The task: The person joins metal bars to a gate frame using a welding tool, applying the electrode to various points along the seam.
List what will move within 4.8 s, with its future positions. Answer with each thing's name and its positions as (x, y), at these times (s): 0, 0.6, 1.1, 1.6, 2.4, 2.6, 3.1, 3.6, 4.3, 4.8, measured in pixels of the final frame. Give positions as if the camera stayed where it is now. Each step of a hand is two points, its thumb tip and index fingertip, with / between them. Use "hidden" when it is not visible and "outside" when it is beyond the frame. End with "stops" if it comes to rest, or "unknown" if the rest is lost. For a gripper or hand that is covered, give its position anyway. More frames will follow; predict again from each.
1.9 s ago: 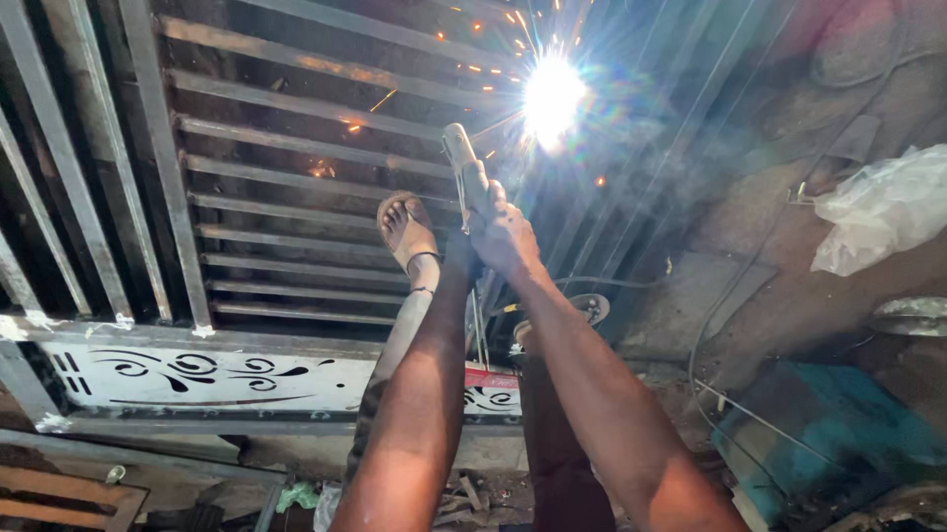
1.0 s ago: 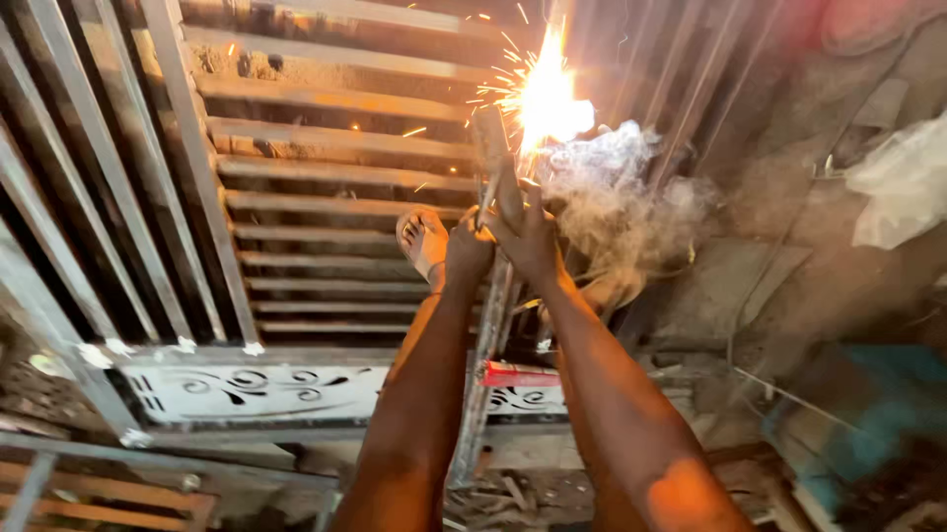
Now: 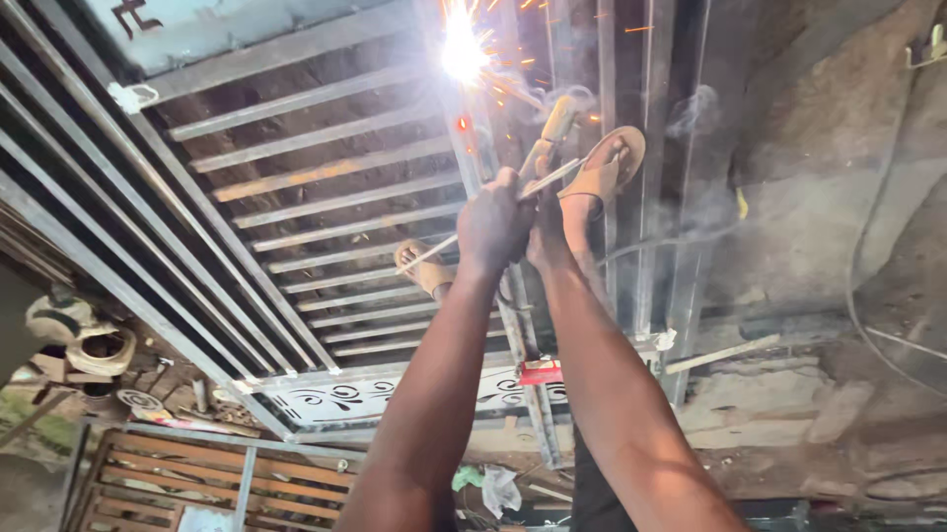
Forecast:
welding electrode holder: (547, 140) (549, 140) (551, 133) (546, 134) (542, 134) (544, 135) (542, 135) (537, 142) (530, 143) (512, 113)
spare welding rods: (493, 214) (494, 217) (490, 219) (484, 222) (480, 222) (481, 223) (480, 223) (475, 223) (474, 222) (469, 232)
left hand: (533, 184)/(510, 193) (547, 178)/(525, 194) (537, 181)/(516, 194) (529, 186)/(509, 196) (524, 188)/(505, 198) (525, 188)/(506, 199) (524, 186)/(504, 196) (521, 186)/(502, 197) (518, 184)/(500, 197) (490, 199)/(484, 191)
right hand: (545, 162)/(538, 171) (556, 167)/(589, 152) (560, 159)/(580, 152) (558, 157)/(563, 161) (534, 168)/(526, 181) (531, 163)/(526, 182) (543, 157)/(538, 162) (528, 165)/(519, 168) (520, 170)/(518, 166) (502, 181)/(525, 154)

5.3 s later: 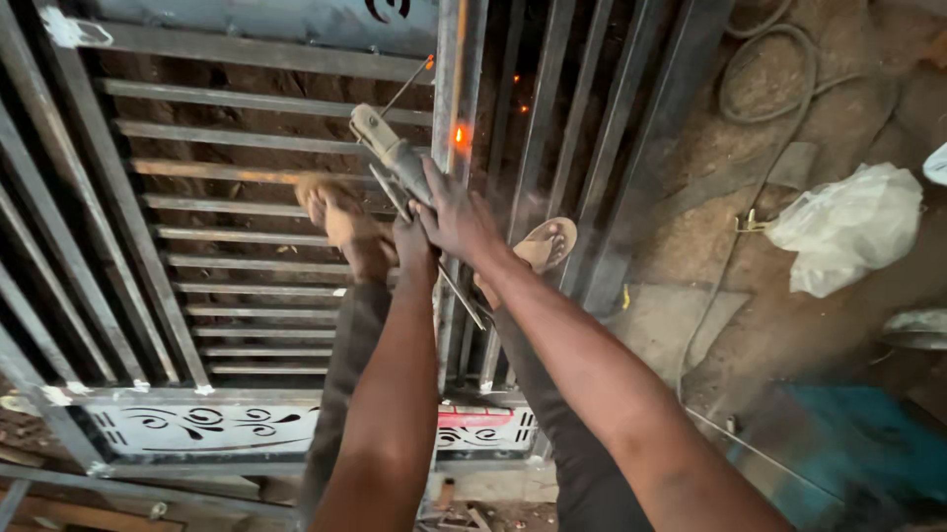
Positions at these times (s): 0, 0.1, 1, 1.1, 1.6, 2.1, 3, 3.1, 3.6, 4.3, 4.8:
welding electrode holder: (394, 151) (394, 140) (415, 140) (415, 141) (417, 136) stops
spare welding rods: (426, 245) (431, 236) (444, 253) (444, 253) (444, 253) (448, 256) (448, 255) (448, 254) (446, 254) (446, 255) (435, 249)
left hand: (420, 206)/(428, 207) (425, 196)/(434, 194) (437, 190)/(451, 199) (438, 186)/(451, 199) (442, 188)/(452, 196) (443, 183)/(452, 193) (445, 185)/(452, 195) (446, 185)/(453, 195) (445, 186)/(451, 196) (452, 189)/(455, 200) (444, 188)/(444, 190)
right hand: (420, 209)/(430, 155) (420, 200)/(431, 146) (407, 180)/(434, 142) (405, 178)/(433, 141) (399, 172)/(429, 135) (400, 173)/(420, 142) (395, 167)/(426, 137) (398, 168)/(426, 135) (403, 170)/(431, 140) (405, 166)/(430, 127) (402, 165)/(428, 128)

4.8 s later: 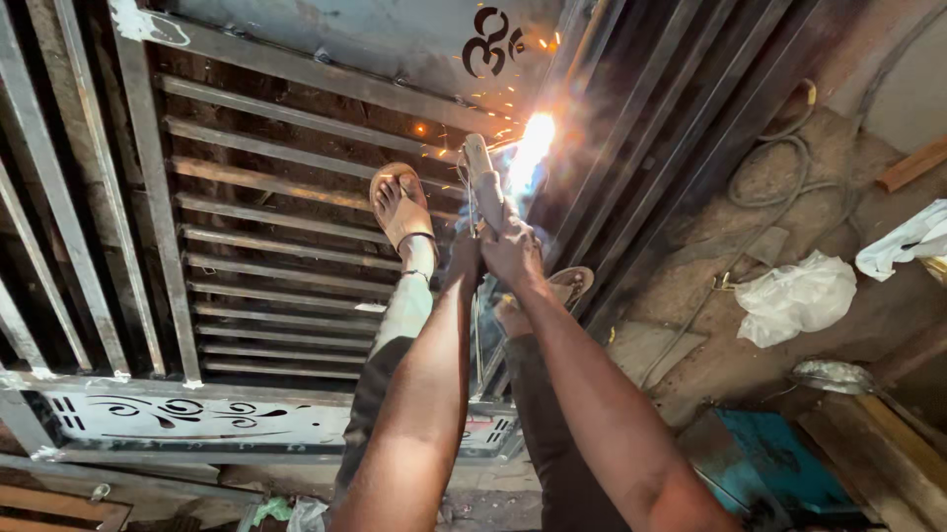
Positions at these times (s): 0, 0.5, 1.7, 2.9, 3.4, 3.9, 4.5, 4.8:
welding electrode holder: (484, 180) (494, 186) (607, 150) (615, 141) (605, 142) stops
spare welding rods: (475, 285) hidden (577, 197) (554, 195) stops
left hand: (493, 231)/(488, 229) (493, 234)/(486, 219) (615, 192)/(595, 185) (603, 181)/(575, 182) (597, 183)/(571, 173) (597, 183)/(572, 176) stops
right hand: (484, 225)/(507, 190) (489, 237)/(500, 214) (574, 172)/(563, 176) (587, 160)/(577, 180) (575, 171)/(567, 176) (579, 165)/(569, 175) (582, 173)/(575, 161) (596, 171)/(589, 164)

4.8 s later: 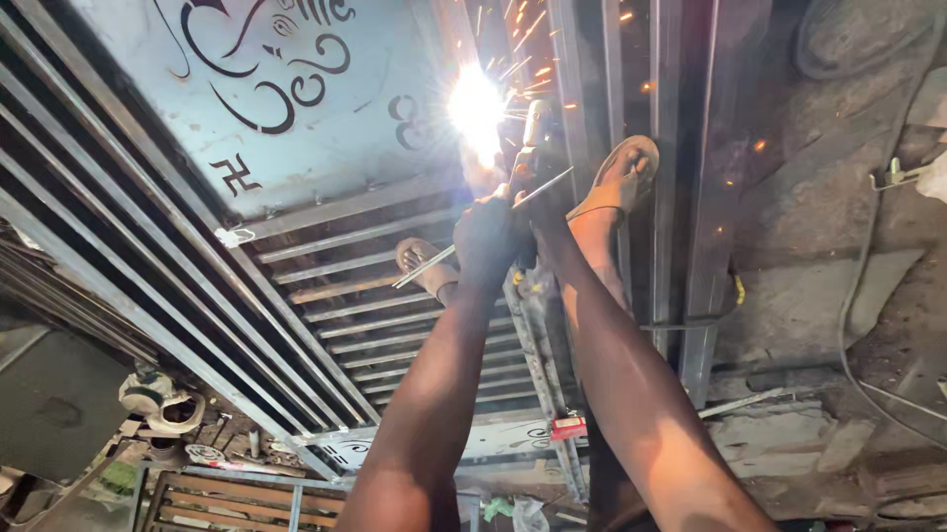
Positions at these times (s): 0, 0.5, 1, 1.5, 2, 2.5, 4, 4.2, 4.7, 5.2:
welding electrode holder: (530, 146) (528, 146) (525, 145) (525, 144) (487, 134) (414, 82) (442, 93) (442, 90) (455, 94) (446, 91)
spare welding rods: (482, 229) (482, 229) (482, 228) (482, 227) (455, 245) (480, 199) (492, 187) stops
left hand: (523, 198)/(508, 205) (522, 198)/(506, 207) (521, 194)/(507, 202) (519, 198)/(506, 199) (473, 209)/(458, 193) (454, 144)/(471, 136) (489, 141)/(493, 136) (493, 140)/(494, 148) (497, 146)/(500, 135) (490, 147)/(500, 144)
right hand: (549, 171)/(546, 164) (520, 182)/(516, 184) (568, 159)/(570, 155) (576, 160)/(588, 149) (480, 193)/(505, 147) (432, 152)/(429, 82) (450, 144)/(445, 87) (445, 146)/(437, 82) (457, 141)/(467, 94) (445, 143)/(450, 84)

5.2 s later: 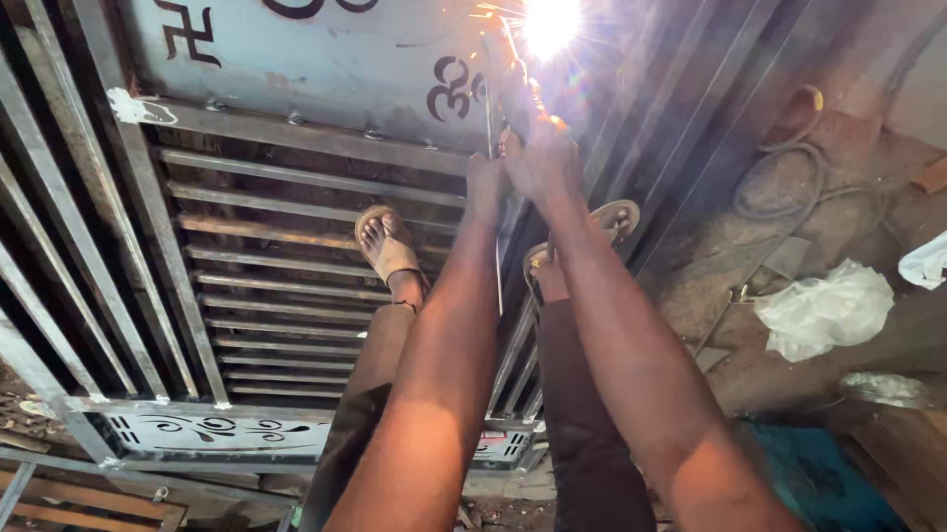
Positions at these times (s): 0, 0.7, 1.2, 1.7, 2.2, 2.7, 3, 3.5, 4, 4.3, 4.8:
welding electrode holder: (509, 81) (512, 88) (514, 92) (513, 94) (512, 97) (518, 100) (518, 100) (619, 85) (677, 10) outside outside
spare welding rods: (493, 195) hidden hidden hidden (492, 165) (500, 160) (506, 156) (520, 147) (619, 90) (644, 43) (523, 13)
left hand: (512, 153)/(516, 154) (510, 146)/(514, 152) (512, 148)/(513, 148) (514, 149)/(513, 143) (517, 159)/(515, 155) (521, 169)/(517, 167) (517, 167)/(510, 165) (553, 159)/(540, 154) (673, 89)/(648, 74) (683, 34)/outside (560, 20)/outside
right hand: (506, 133)/(536, 80) (506, 137)/(537, 101) (514, 137)/(542, 99) (508, 135)/(535, 93) (513, 132)/(537, 102) (520, 140)/(541, 123) (514, 140)/(534, 118) (573, 153)/(595, 146) (643, 91)/(619, 95) (658, 7)/(631, 20) outside/(545, 4)

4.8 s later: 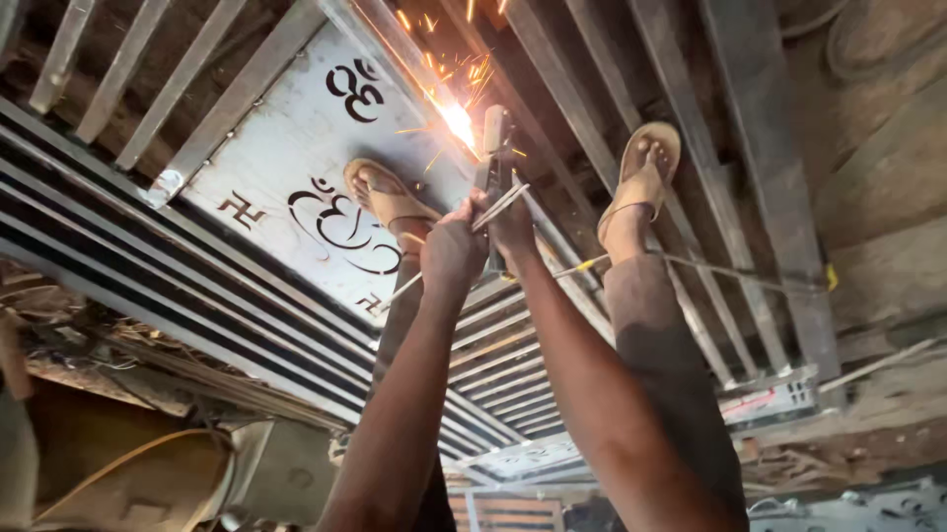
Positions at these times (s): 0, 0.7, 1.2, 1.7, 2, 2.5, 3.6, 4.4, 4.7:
welding electrode holder: (494, 151) (492, 171) (487, 186) (485, 186) (485, 184) (481, 183) (411, 157) (436, 113) (442, 107)
spare welding rods: (459, 244) (461, 256) (455, 254) (453, 258) (450, 260) (450, 259) (472, 228) (517, 170) (530, 164)
left hand: (479, 227)/(468, 202) (486, 225)/(472, 227) (479, 221)/(466, 214) (475, 234)/(456, 206) (472, 237)/(455, 211) (465, 232)/(454, 213) (458, 198)/(462, 185) (484, 127)/(475, 115) (498, 117)/(487, 106)
right hand: (472, 196)/(474, 198) (488, 182)/(482, 179) (493, 176)/(474, 171) (493, 182)/(467, 186) (486, 184)/(465, 186) (483, 194)/(475, 190) (450, 206)/(438, 153) (444, 171)/(423, 114) (445, 171)/(422, 114)

